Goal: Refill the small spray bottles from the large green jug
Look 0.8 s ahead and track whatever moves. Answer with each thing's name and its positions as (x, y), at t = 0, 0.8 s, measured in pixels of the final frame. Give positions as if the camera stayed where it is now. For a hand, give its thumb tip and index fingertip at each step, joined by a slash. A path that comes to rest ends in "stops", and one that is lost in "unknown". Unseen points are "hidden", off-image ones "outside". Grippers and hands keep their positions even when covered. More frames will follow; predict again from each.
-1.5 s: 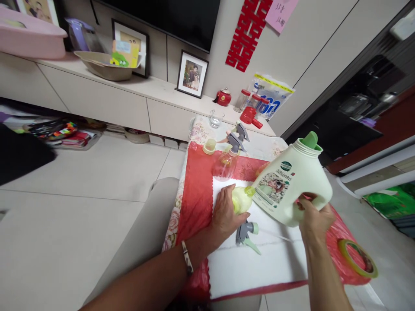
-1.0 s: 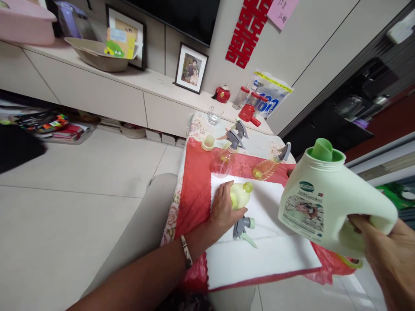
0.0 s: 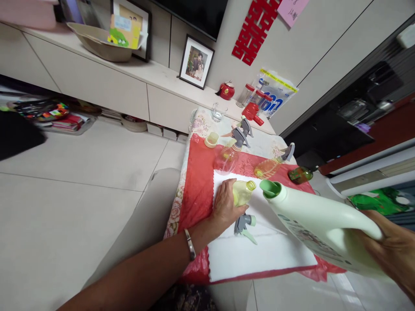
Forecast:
right hand: (354, 230)/(355, 222) (353, 221)/(351, 211)

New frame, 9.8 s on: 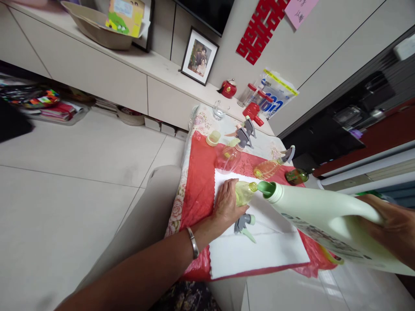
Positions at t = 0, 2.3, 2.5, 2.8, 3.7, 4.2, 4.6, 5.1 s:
large pale green detergent jug: hidden hidden hidden hidden (316, 203) (295, 182) (289, 183) (300, 187)

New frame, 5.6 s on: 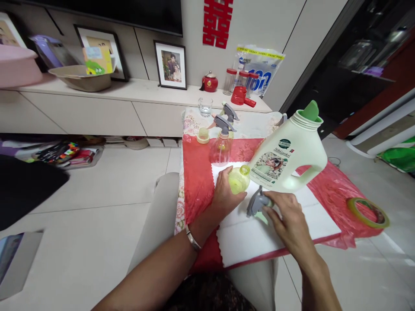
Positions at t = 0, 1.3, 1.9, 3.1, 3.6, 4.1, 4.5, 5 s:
small yellow-green spray bottle: (239, 180) (243, 185) (242, 186) (244, 187) stops
gray spray head with green trigger: (257, 203) (263, 170) (256, 172) (252, 170) (252, 166) (256, 166) stops
left hand: (243, 193)/(232, 168) (247, 200)/(240, 173) (246, 200)/(240, 171) (247, 194)/(246, 173) stops
right hand: (268, 206)/(264, 194) (253, 176)/(257, 164) (250, 179)/(252, 168) (251, 180)/(252, 174) (251, 180)/(254, 170) (252, 180)/(255, 170) (255, 179)/(255, 170) (250, 180)/(255, 170)

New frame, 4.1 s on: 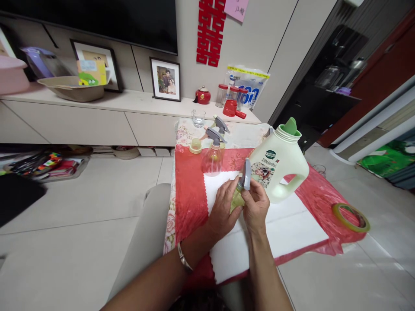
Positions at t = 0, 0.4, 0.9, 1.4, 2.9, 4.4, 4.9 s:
left hand: (241, 204)/(238, 180) (242, 204)/(238, 180) (241, 204)/(236, 181) (240, 204)/(238, 182) (243, 188)/(241, 183) (239, 189)/(241, 180) (235, 186)/(240, 180)
right hand: (242, 190)/(245, 179) (245, 188)/(246, 179) (241, 189)/(246, 179) (242, 189)/(245, 180) (251, 204)/(253, 198) (242, 189)/(242, 180) (240, 189)/(244, 182)

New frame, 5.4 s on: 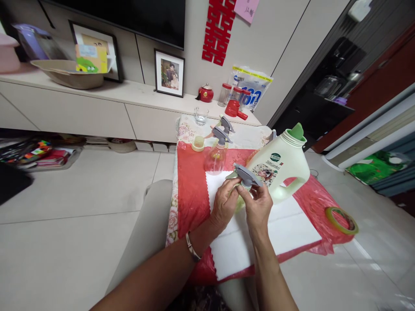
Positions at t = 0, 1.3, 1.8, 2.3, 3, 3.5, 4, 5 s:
small yellow-green spray bottle: (239, 199) (238, 194) (238, 193) (238, 192) stops
left hand: (237, 189)/(243, 180) (243, 192)/(245, 178) (243, 193)/(246, 176) (243, 194)/(246, 176) (245, 194)/(245, 178) (244, 195)/(243, 183) (245, 196)/(243, 181) (244, 191)/(244, 182)
right hand: (240, 187)/(248, 180) (245, 188)/(247, 181) (246, 188)/(247, 179) (247, 189)/(252, 180) (261, 185)/(268, 172) (247, 186)/(241, 183) (244, 179)/(241, 169) (249, 184)/(233, 176)

